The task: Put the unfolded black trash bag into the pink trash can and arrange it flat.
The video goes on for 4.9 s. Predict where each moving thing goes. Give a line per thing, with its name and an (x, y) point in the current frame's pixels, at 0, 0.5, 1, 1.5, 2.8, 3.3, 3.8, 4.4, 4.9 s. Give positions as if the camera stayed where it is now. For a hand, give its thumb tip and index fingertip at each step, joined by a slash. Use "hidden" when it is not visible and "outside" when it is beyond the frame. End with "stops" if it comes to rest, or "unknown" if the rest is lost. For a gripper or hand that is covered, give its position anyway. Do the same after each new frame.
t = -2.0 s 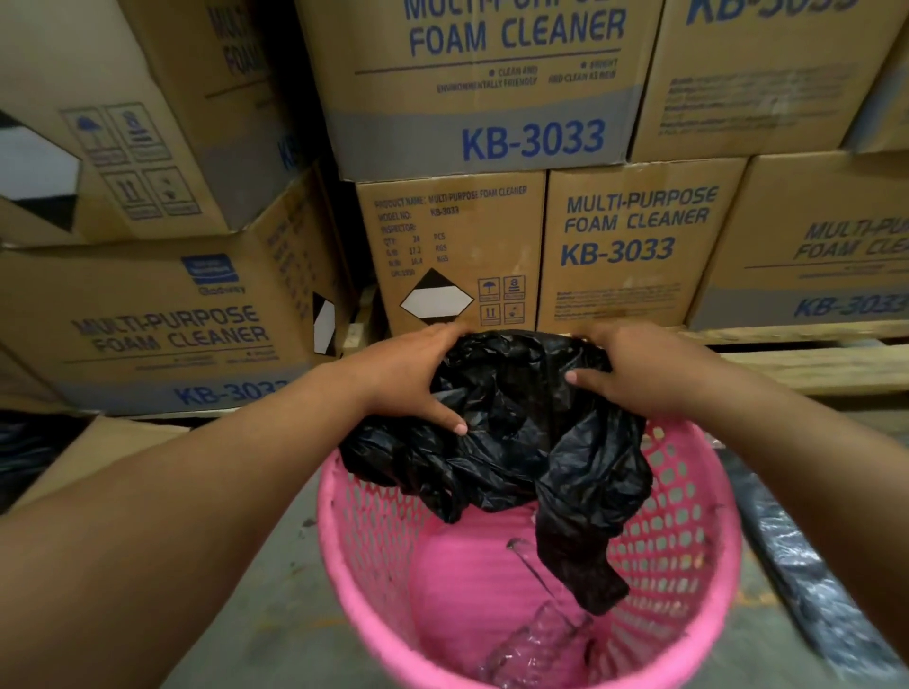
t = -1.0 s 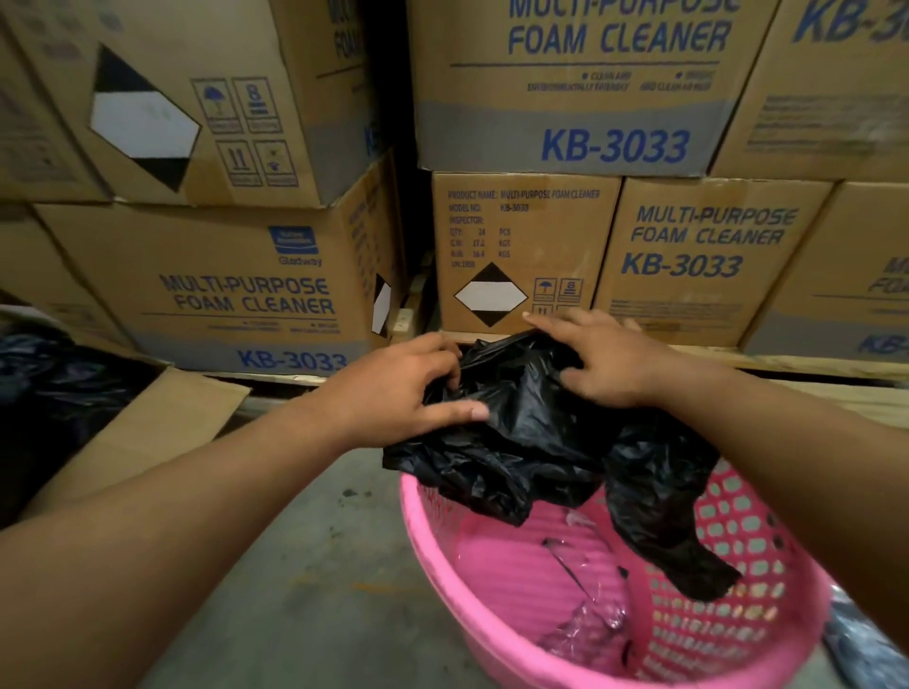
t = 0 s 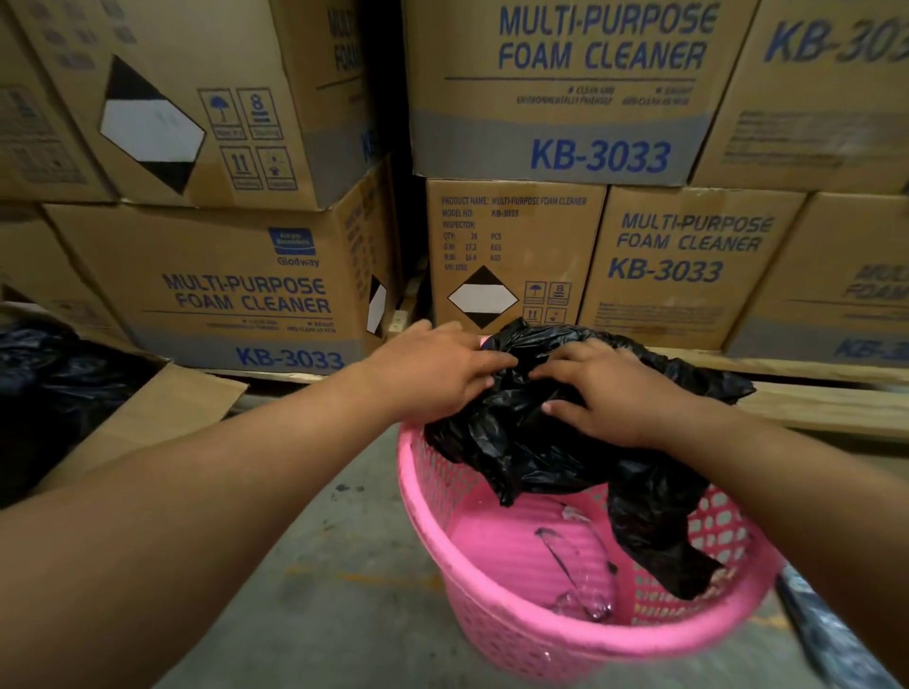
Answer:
black trash bag: (568, 426) (562, 415) (553, 402) (558, 398) (530, 414) (529, 436) (546, 429) (552, 431) (555, 438)
left hand: (494, 376)/(514, 355) (489, 344)/(469, 351) (435, 348)/(451, 345) (425, 369)/(440, 366) (388, 439)/(412, 398) (425, 406)/(430, 361) (382, 430)/(408, 403) (386, 416)/(406, 394) (431, 526)/(437, 456)
right hand: (540, 403)/(525, 368) (527, 377)/(516, 348) (541, 455)/(543, 446) (455, 469)/(445, 447) (544, 516)/(533, 498) (589, 409)/(603, 369) (707, 412)/(687, 421) (722, 437)/(710, 392) (711, 509)/(718, 487)

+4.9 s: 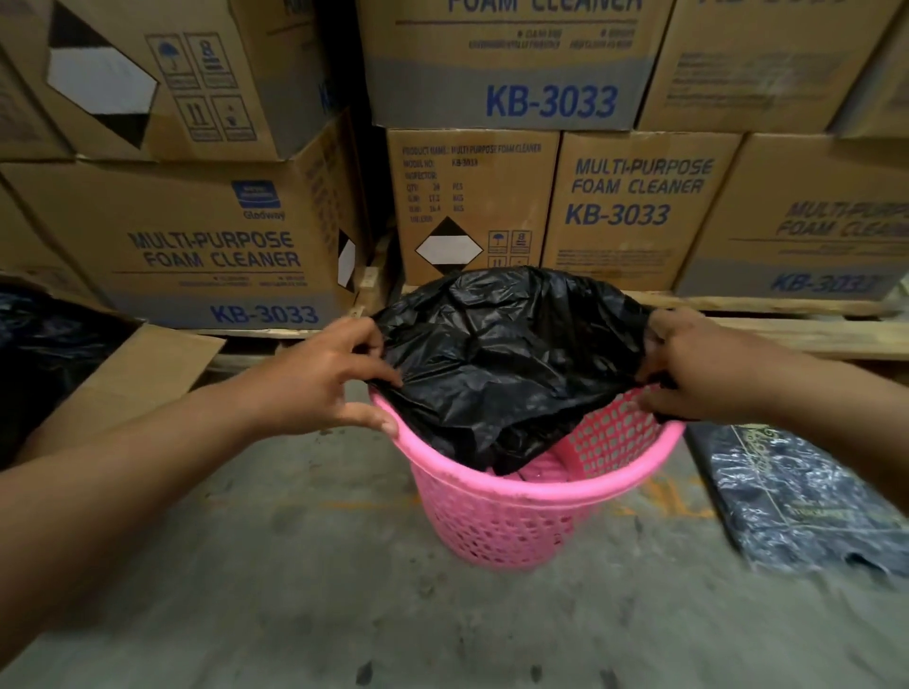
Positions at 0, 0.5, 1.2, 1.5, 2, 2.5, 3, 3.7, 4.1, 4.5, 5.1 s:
black trash bag: (504, 355) (518, 328) (538, 327) (544, 329) (544, 324) (543, 333) (550, 329) (555, 334) stops
pink plastic trash can: (518, 433) (518, 433) (518, 433) (518, 433) (518, 433) (518, 433) (518, 433) (518, 433) (518, 433) (518, 433) (569, 355)
left hand: (396, 426)/(402, 378) (423, 367)/(434, 340) (457, 358)/(470, 313) (452, 342)/(460, 334) (453, 397)/(460, 370) (461, 423)/(467, 413) (497, 413)/(501, 385) (472, 331)/(456, 283) (471, 352)/(446, 287) (468, 347)/(436, 279) (485, 325)/(466, 262)
right hand: (635, 407)/(644, 391) (640, 357)/(626, 362) (652, 369)/(632, 367) (659, 379)/(668, 381) (677, 396)/(685, 386) (671, 410)/(684, 409) (654, 410)/(653, 392) (661, 333)/(681, 316) (693, 337)/(694, 344) (718, 347)/(697, 343) (677, 264)/(624, 315)

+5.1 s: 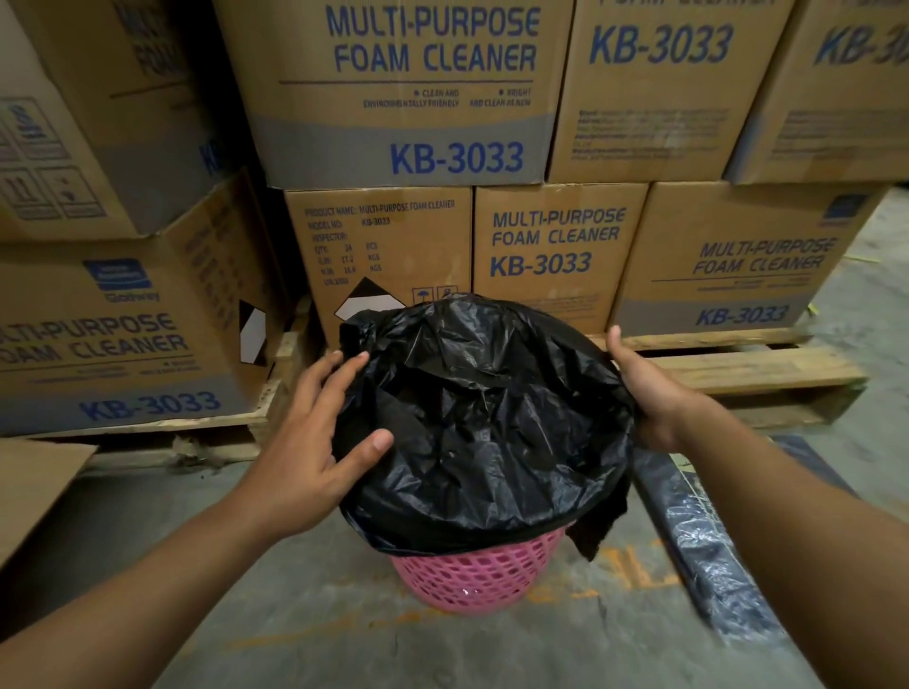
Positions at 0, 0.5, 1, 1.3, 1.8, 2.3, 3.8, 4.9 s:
black trash bag: (486, 422) (471, 417) (473, 420) (484, 438) (497, 477) (492, 479) (475, 478) (471, 471)
pink plastic trash can: (483, 476) (472, 472) (473, 474) (482, 491) (499, 523) (497, 510) (479, 521) (467, 522)
left hand: (386, 432)/(365, 348) (315, 377)/(329, 366) (379, 305)/(372, 309) (354, 308)/(366, 347) (441, 296)/(438, 327) (430, 540)/(420, 425) outside/(520, 559) (443, 662)/(415, 605)
right hand: (602, 325)/(556, 381) (563, 303)/(538, 363) (502, 279)/(522, 308) (474, 278)/(504, 303) (458, 291)/(479, 325) (546, 500)/(486, 427) (518, 530)/(466, 441) (527, 512)/(478, 458)

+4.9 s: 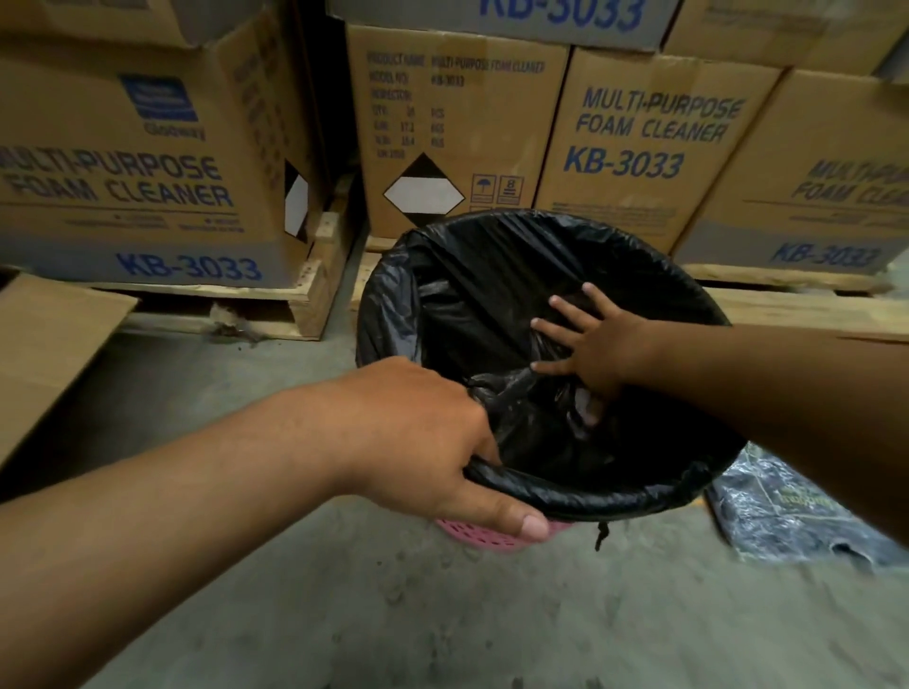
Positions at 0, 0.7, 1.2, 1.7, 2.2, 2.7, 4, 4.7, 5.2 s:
black trash bag: (543, 367) (548, 369) (555, 366) (550, 363) (545, 355) (545, 360) (547, 349) (544, 349) (536, 319)
left hand: (547, 530)/(487, 481) (538, 555)/(472, 470) (470, 414)/(425, 374) (478, 456)/(439, 418) (478, 462)/(421, 420) (486, 460)/(423, 419) (467, 310)/(425, 308) (474, 352)/(441, 288) (405, 207)/(395, 255)
right hand: (581, 418)/(532, 362) (566, 342)/(522, 294) (544, 374)/(493, 308) (596, 379)/(553, 358) (559, 441)/(542, 437) (553, 432)/(555, 454) (626, 342)/(654, 340) (590, 298)/(580, 268) (646, 259)/(655, 243)

